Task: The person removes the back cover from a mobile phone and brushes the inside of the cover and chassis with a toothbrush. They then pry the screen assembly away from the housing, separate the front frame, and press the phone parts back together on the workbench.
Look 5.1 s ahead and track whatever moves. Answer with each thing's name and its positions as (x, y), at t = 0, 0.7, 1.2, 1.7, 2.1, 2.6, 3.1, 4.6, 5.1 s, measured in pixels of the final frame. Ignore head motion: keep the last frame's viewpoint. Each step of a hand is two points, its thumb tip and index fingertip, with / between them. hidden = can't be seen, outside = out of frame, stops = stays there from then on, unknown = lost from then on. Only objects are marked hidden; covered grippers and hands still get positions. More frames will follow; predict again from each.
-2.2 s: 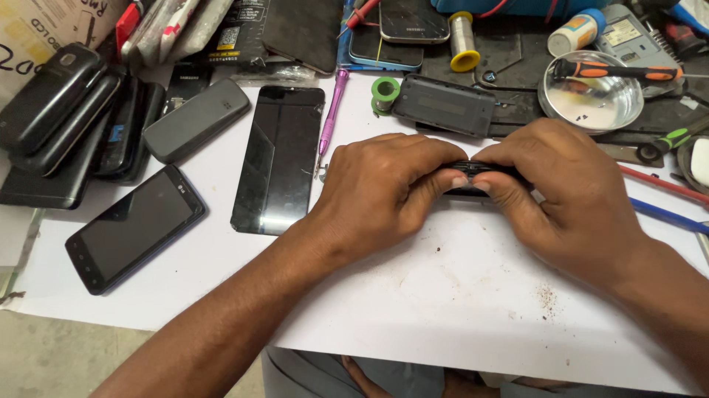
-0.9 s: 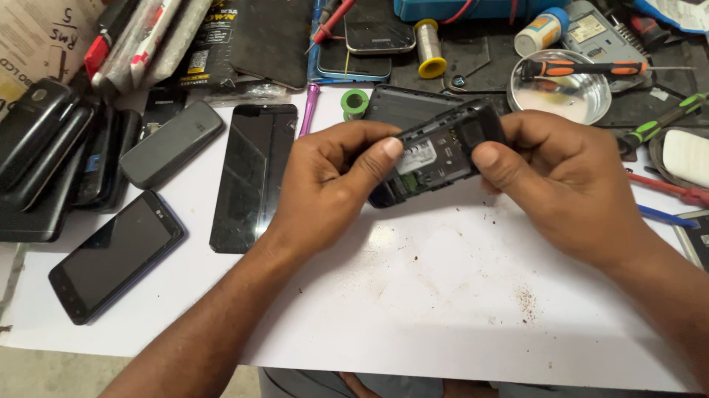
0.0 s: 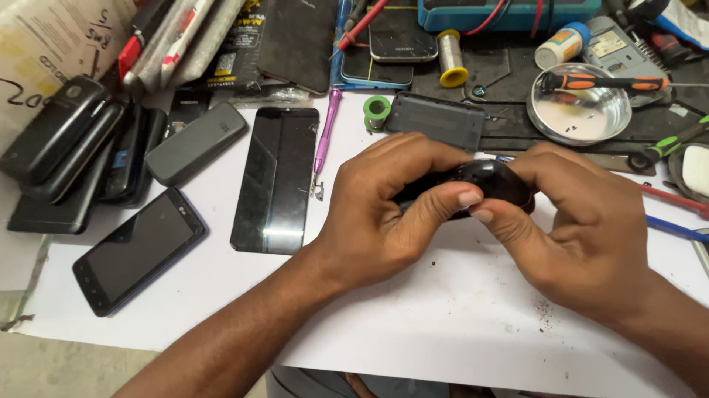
black Nokia phone body: (471, 188) (484, 196) (454, 158) (438, 146) (439, 152) (438, 152) (436, 149) (441, 148) (444, 150)
black phone front frame with clear touchscreen: hidden (486, 194) (457, 154) (445, 142) (449, 148) (456, 152) (519, 108) (567, 114) (564, 114)
left hand: (477, 195)/(470, 174) (470, 216)/(474, 182) (403, 114)/(439, 140) (404, 116)/(461, 123) (443, 158)/(449, 123) (440, 152)/(447, 122) (416, 127)/(436, 109) (426, 138)/(436, 94) (428, 141)/(437, 96)
right hand: (477, 213)/(493, 189) (489, 215)/(498, 173) (488, 208)/(488, 166) (472, 226)/(467, 176) (471, 227)/(474, 159) (492, 203)/(485, 151) (544, 154)/(514, 115) (596, 165)/(520, 117) (604, 158)/(523, 123)

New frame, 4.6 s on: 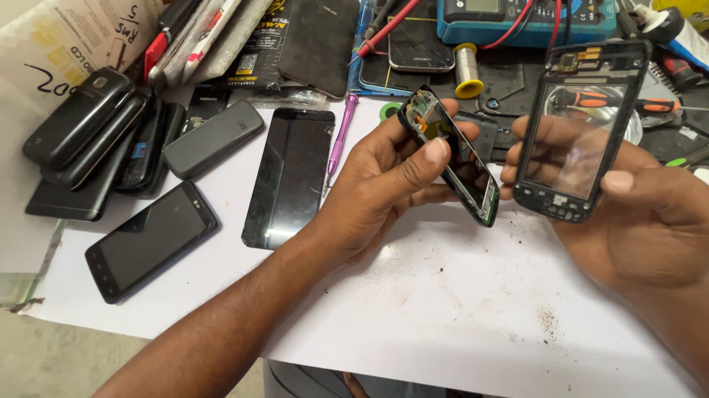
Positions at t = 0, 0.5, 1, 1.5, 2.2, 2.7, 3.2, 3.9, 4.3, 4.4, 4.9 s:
black Nokia phone body: (452, 157) (455, 159) (457, 160) (459, 160) (455, 166) (451, 163) (453, 165) (454, 169) (457, 164) (460, 163) (507, 193)
black phone front frame with clear touchscreen: (578, 130) (575, 131) (572, 132) (575, 131) (574, 128) (564, 137) (535, 147) (472, 163) (474, 162) (475, 161) (509, 199)
left hand: (439, 146)/(449, 105) (441, 149)/(449, 106) (445, 151)/(451, 107) (447, 153)/(455, 108) (443, 173)/(457, 111) (442, 166)/(450, 110) (449, 177)/(447, 117) (464, 195)/(454, 129) (473, 194)/(476, 133) (471, 192)/(480, 140) (479, 219)/(504, 157)
right hand: (605, 182)/(530, 131) (613, 176)/(533, 138) (621, 166)/(538, 143) (645, 155)/(531, 149) (610, 188)/(534, 125) (551, 207)/(535, 125) (513, 220)/(518, 136) (488, 232)/(486, 149) (481, 236)/(480, 158) (479, 234)/(487, 161) (550, 186)/(541, 149)

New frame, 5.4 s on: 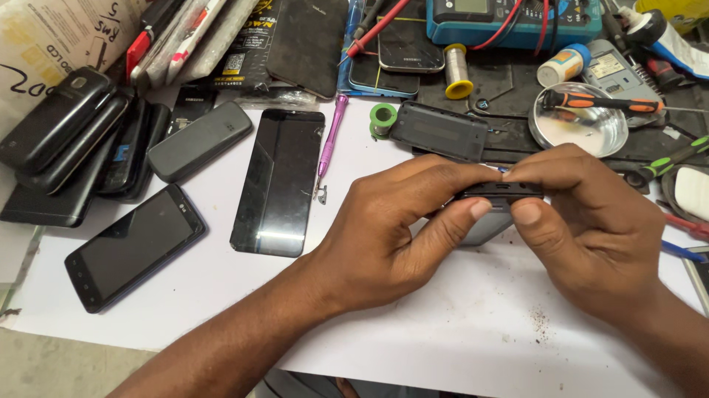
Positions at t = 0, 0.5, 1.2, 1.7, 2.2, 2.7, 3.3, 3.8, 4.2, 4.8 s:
black Nokia phone body: (490, 208) (484, 203) (463, 169) (455, 154) (466, 170) (465, 181) (463, 204) (458, 181) (468, 184) (470, 176)
black phone front frame with clear touchscreen: (487, 219) (480, 214) (463, 170) (453, 155) (469, 168) (465, 173) (463, 196) (458, 169) (469, 167) hidden
left hand: (481, 211)/(488, 182) (470, 199)/(482, 171) (421, 151)/(439, 135) (397, 132)/(417, 119) (446, 184)/(441, 107) (457, 194)/(454, 170) (468, 214)/(466, 192) (440, 181)/(440, 163) (442, 192)/(435, 173) (439, 184)/(436, 173)
right hand: (520, 207)/(512, 184) (516, 207)/(509, 183) (502, 190)/(495, 180) (509, 176)/(492, 168) (533, 158)/(506, 184) (517, 190)/(514, 159) (472, 215)/(490, 188) (490, 196)/(508, 167) (506, 180)/(518, 160) (523, 168)/(522, 158)

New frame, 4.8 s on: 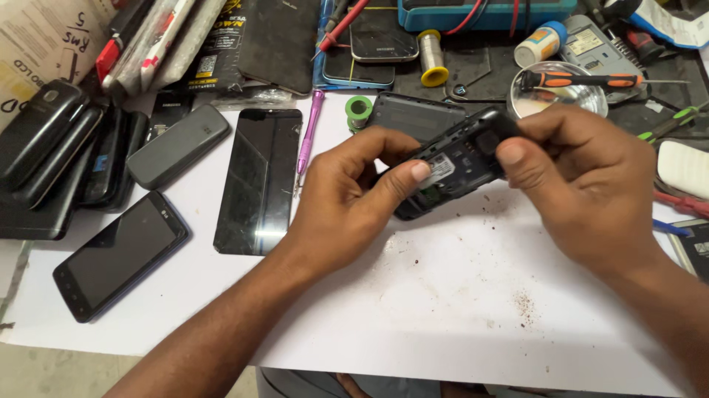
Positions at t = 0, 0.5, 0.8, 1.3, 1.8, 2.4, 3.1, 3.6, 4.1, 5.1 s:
black Nokia phone body: (454, 164) (458, 194) (460, 181) (451, 193) (446, 166) (477, 195) (457, 203) (458, 203) (462, 203) (465, 205)
left hand: (423, 174)/(421, 162) (440, 190)/(440, 145) (421, 173)/(425, 154) (439, 191)/(431, 177) (401, 142)/(402, 138) (442, 208)/(440, 200) (432, 191)/(440, 191) (431, 191)/(440, 188) (433, 193)/(444, 190) (436, 195)/(446, 189)
right hand: (507, 152)/(507, 142) (470, 202)/(478, 167) (463, 195)/(479, 164) (458, 207)/(469, 174) (491, 162)/(494, 147) (528, 140)/(505, 156) (531, 179)/(508, 186) (532, 177)/(510, 192) (537, 178)/(514, 193) (540, 178)/(515, 189)

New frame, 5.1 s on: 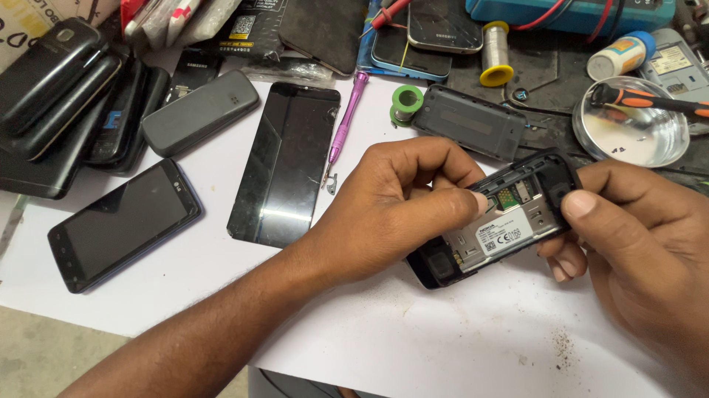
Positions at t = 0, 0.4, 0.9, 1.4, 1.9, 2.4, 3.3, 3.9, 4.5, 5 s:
black Nokia phone body: (495, 219) (495, 218) (493, 217) (493, 218) (492, 218) (494, 219) (504, 188) (528, 190) (497, 195) (485, 208)
left hand: (472, 206)/(481, 200) (472, 206)/(481, 200) (470, 206)/(478, 201) (470, 206)/(478, 200) (469, 207)/(478, 202) (470, 207)/(478, 202) (470, 186)/(466, 191) (482, 213)/(501, 188) (439, 141)/(455, 137) (439, 157)/(447, 160)
right hand: (580, 202)/(549, 209) (582, 202)/(549, 209) (577, 201)/(545, 210) (576, 201)/(544, 210) (576, 201)/(544, 210) (578, 200)/(545, 208) (539, 196)/(516, 205) (553, 186)/(508, 188) (535, 197)/(505, 188) (517, 211)/(504, 206)

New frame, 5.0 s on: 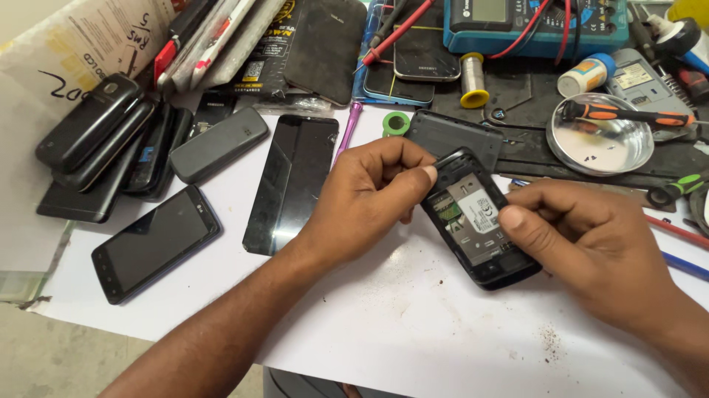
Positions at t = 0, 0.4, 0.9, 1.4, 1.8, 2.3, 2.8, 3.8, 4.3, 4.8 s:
black Nokia phone body: (479, 218) (468, 213) (476, 202) (482, 193) (538, 140) (465, 219) (461, 226) (452, 238) stops
left hand: (433, 172)/(441, 175) (434, 177)/(438, 168) (439, 140)/(429, 117) (461, 166)/(452, 116) (353, 106)/(353, 85) (367, 138)/(365, 93) (306, 109)/(309, 69) (373, 157)/(382, 115) (377, 167)/(391, 123) (377, 166)/(394, 121)

